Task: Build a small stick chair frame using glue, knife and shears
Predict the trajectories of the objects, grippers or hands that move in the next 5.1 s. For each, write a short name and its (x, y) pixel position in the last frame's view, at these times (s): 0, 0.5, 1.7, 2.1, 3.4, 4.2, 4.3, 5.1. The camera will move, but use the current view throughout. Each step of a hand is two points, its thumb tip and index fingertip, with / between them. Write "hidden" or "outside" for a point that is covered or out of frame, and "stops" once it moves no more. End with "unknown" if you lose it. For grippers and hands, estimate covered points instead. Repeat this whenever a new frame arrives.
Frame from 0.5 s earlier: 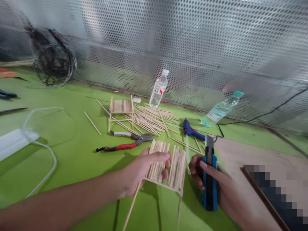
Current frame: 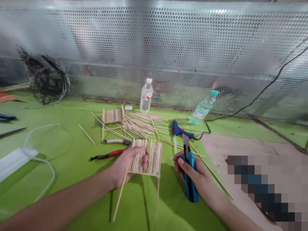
slatted stick chair frame: (145, 160) hidden (92, 116) (130, 134) hidden (148, 203) (148, 203) (148, 184)
blue utility knife: (189, 170) (177, 165) (170, 188) (170, 188) (170, 188) (170, 188) (170, 188) (170, 181)
short wooden stick: hidden hidden hidden hidden (165, 143) (174, 144) (173, 150) (178, 199)
right hand: (178, 158)/(175, 162) (171, 167)/(166, 157) (182, 154)/(178, 147) (199, 148)/(197, 149) (171, 161)/(167, 151) (185, 151)/(176, 150) (182, 153)/(175, 155) (168, 190)/(169, 191)

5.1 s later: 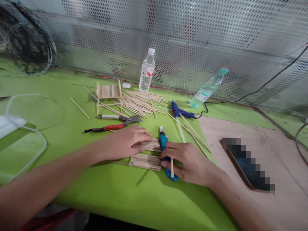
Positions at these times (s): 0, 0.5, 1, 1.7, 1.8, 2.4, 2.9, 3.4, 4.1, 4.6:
blue utility knife: (166, 153) (165, 137) (166, 137) (166, 137) (166, 137) (166, 137) (166, 137) (166, 137) (169, 139) (176, 138)
short wooden stick: (172, 167) (171, 152) (168, 140) (154, 147) (153, 148) (145, 149) (146, 151) (154, 153) stops
left hand: (146, 148)/(153, 142) (146, 149)/(147, 149) (151, 159)/(161, 154) (138, 135)/(146, 139) (137, 135)/(143, 138) (140, 148)/(143, 149) (142, 148)/(143, 152) (145, 151)/(149, 154) (146, 151)/(153, 153) (145, 152)/(155, 155)
right hand: (163, 161)/(164, 162) (173, 145)/(167, 146) (175, 138)/(170, 139) (165, 148)/(161, 148) (162, 150)/(158, 151) (156, 151)/(150, 151) (156, 150)/(152, 152) (167, 144)/(160, 144) (175, 137)/(172, 136) (176, 138)/(173, 129)

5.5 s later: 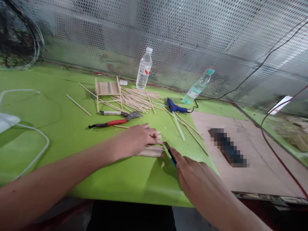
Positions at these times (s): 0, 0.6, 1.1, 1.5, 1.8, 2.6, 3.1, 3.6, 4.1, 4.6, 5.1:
slatted stick chair frame: (151, 149) (152, 149) (151, 149) (152, 148) (150, 146) (133, 133) stops
blue utility knife: (173, 158) (178, 175) (177, 175) (182, 175) (181, 174) (180, 172) (180, 170) (178, 169) (182, 169) (181, 167) (181, 170)
short wooden stick: (158, 144) (158, 144) (159, 143) (160, 141) (158, 140) (167, 141) hidden hidden hidden hidden hidden
left hand: (148, 142)/(157, 146) (150, 143)/(157, 148) (153, 146)/(159, 145) (155, 140)/(161, 138) (153, 139)/(154, 138) (155, 140)/(156, 143) (157, 140)/(161, 141) (155, 141)/(162, 142) (156, 141)/(161, 144) (158, 141)/(160, 143) (155, 141)/(160, 143)
right hand: (188, 173)/(171, 148) (174, 164)/(167, 146) (173, 163)/(166, 147) (177, 163)/(171, 148) (177, 165)/(170, 148) (177, 161)/(169, 143) (177, 159)/(171, 142) (174, 159)/(172, 142) (177, 159)/(169, 144) stops

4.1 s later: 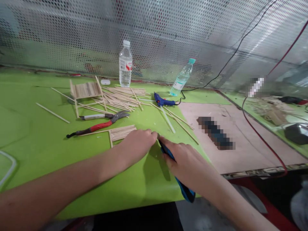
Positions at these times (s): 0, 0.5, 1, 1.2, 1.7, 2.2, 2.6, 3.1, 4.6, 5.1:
blue utility knife: (173, 163) (172, 161) (173, 164) (174, 163) (184, 158) (175, 156) (169, 153) (165, 153) (161, 142) (160, 144)
right hand: (167, 153)/(159, 139) (169, 152)/(160, 140) (168, 153)/(161, 137) (167, 152)/(164, 146) (176, 152)/(174, 144) (178, 161)/(169, 143) (177, 163)/(168, 143) (177, 172)/(165, 143) (174, 169)/(158, 142) (173, 168)/(159, 139)

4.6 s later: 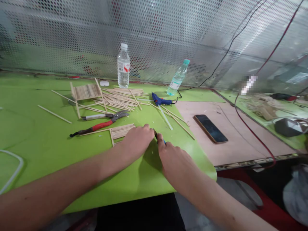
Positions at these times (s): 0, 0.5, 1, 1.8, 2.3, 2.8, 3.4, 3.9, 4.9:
blue utility knife: (160, 139) (159, 140) (163, 148) (160, 141) (160, 142) (157, 138) (160, 143) (160, 139) (157, 137)
right hand: (173, 163)/(157, 140) (171, 162)/(158, 137) (168, 154)/(161, 136) (167, 153)/(161, 133) (165, 152)/(160, 132) (167, 152)/(161, 134) (166, 152)/(162, 135) (165, 146)/(160, 131) (165, 146)/(160, 136)

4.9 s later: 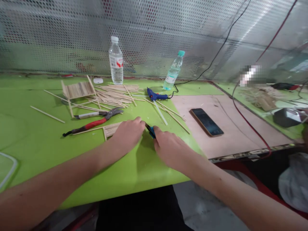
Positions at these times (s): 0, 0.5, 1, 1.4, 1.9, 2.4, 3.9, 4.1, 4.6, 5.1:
blue utility knife: (152, 132) (167, 123) (152, 122) (153, 125) (151, 125) (149, 125) (152, 130) (151, 129) (149, 129) (148, 130)
short wooden stick: hidden (146, 118) (148, 119) (149, 119) (150, 121) (145, 111) (142, 121) (141, 120) hidden hidden
left hand: (138, 128)/(140, 131) (141, 119)/(140, 122) (145, 115)/(145, 115) (145, 119)/(145, 121) (147, 122)/(146, 126) (142, 113)/(143, 113) (138, 121)/(138, 126) (138, 121)/(138, 126) (136, 122)/(137, 127) (131, 128)/(138, 128)
right hand: (160, 141)/(156, 131) (161, 121)/(159, 120) (149, 124)/(147, 114) (150, 119)/(149, 122) (150, 120)/(156, 130) (150, 126)/(150, 121) (158, 137)/(151, 125) (157, 137)/(150, 125) (157, 139)/(149, 125) (160, 144)/(148, 124)

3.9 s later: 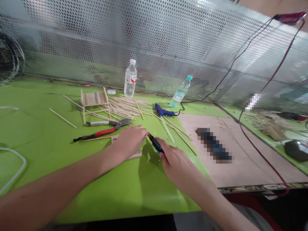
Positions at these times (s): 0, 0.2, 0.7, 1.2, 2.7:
blue utility knife: (157, 146) (157, 145) (154, 145) (153, 145) (160, 120)
short wooden stick: (148, 135) (147, 134) hidden hidden (148, 123)
left hand: (144, 135)/(143, 140) (144, 135)/(143, 140) (141, 136)/(142, 140) (136, 141)/(143, 141) (145, 123)/(150, 123)
right hand: (163, 154)/(156, 140) (163, 154)/(156, 140) (162, 156)/(154, 140) (164, 162)/(154, 139) (164, 130)/(161, 114)

